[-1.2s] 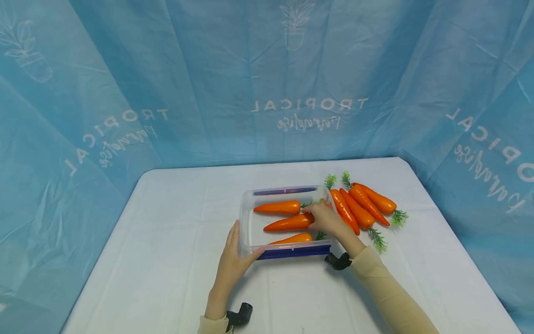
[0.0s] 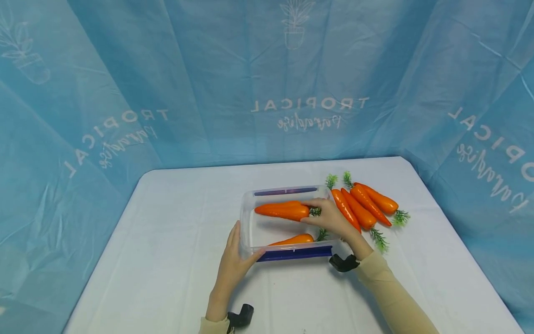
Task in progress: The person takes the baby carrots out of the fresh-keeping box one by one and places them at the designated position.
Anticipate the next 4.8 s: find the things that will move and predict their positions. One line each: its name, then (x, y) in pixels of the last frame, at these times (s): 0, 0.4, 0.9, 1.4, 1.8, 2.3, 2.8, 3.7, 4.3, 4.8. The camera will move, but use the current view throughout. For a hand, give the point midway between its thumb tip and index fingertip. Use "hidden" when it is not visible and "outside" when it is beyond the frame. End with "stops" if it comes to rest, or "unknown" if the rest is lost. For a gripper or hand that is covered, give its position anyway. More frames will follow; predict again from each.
orange toy carrot: (285, 212) (289, 203) (306, 196) (327, 201) (346, 205) (361, 213) (371, 222) (373, 255) (369, 266) (369, 267)
right hand: (294, 211) (300, 206) (318, 202) (339, 208) (357, 216) (372, 225) (382, 237) (379, 261) (374, 272) (373, 276)

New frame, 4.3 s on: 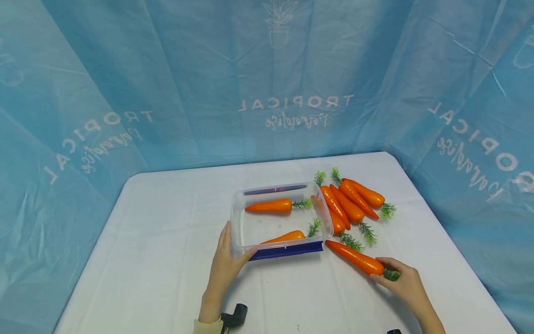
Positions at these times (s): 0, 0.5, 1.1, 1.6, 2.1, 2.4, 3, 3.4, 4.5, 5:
orange toy carrot: (357, 258) (357, 260) (337, 248) stops
right hand: (363, 265) (362, 269) (360, 243) (346, 226) (331, 215) (321, 211) (299, 210) (291, 213) (290, 230) (291, 232)

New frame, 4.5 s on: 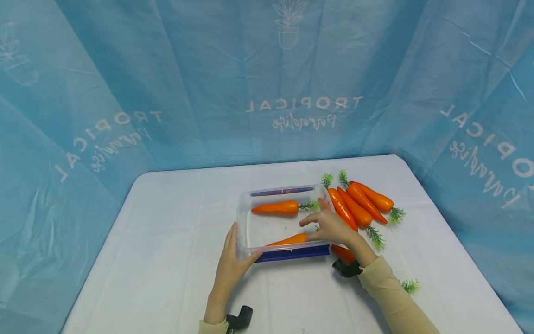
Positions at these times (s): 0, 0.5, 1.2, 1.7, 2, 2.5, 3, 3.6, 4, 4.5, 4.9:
light orange toy carrot: (290, 240) (290, 240) (290, 241) (290, 240) (287, 240) (287, 238) (283, 229) (283, 216) (294, 210) (318, 208) (336, 208)
right hand: (296, 232) (297, 234) (298, 236) (296, 237) (298, 236) (296, 233) (295, 224) (296, 214) (308, 210) (333, 211) (352, 214)

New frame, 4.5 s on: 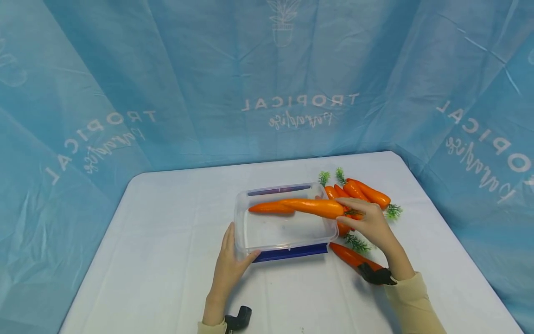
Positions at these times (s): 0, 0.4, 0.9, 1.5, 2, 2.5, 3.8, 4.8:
light orange toy carrot: (315, 207) (333, 207) (352, 210) (366, 218) (375, 227) (380, 237) (378, 256) (379, 257)
right hand: (330, 209) (349, 212) (367, 217) (380, 227) (388, 235) (392, 243) (388, 264) (380, 227)

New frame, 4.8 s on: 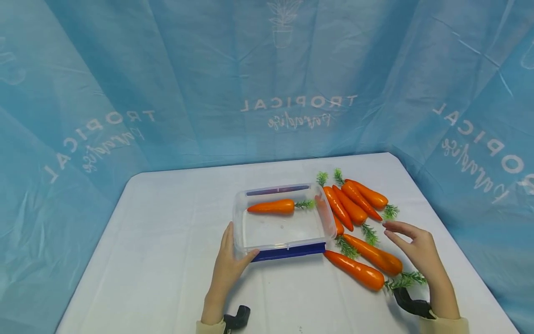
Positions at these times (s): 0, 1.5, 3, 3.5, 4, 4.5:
right hand: (377, 226) (298, 193) (280, 203) (283, 209) (283, 212) (278, 207)

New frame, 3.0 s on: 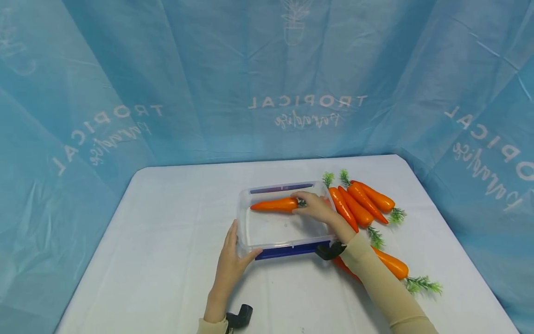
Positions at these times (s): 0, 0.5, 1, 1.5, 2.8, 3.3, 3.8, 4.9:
orange toy carrot: (277, 205) (280, 211) (280, 212) (276, 206) (338, 189) (373, 206) (381, 221) (383, 243)
right hand: (285, 203) (288, 208) (288, 212) (283, 206) (351, 196) (384, 213) (391, 228) (390, 250)

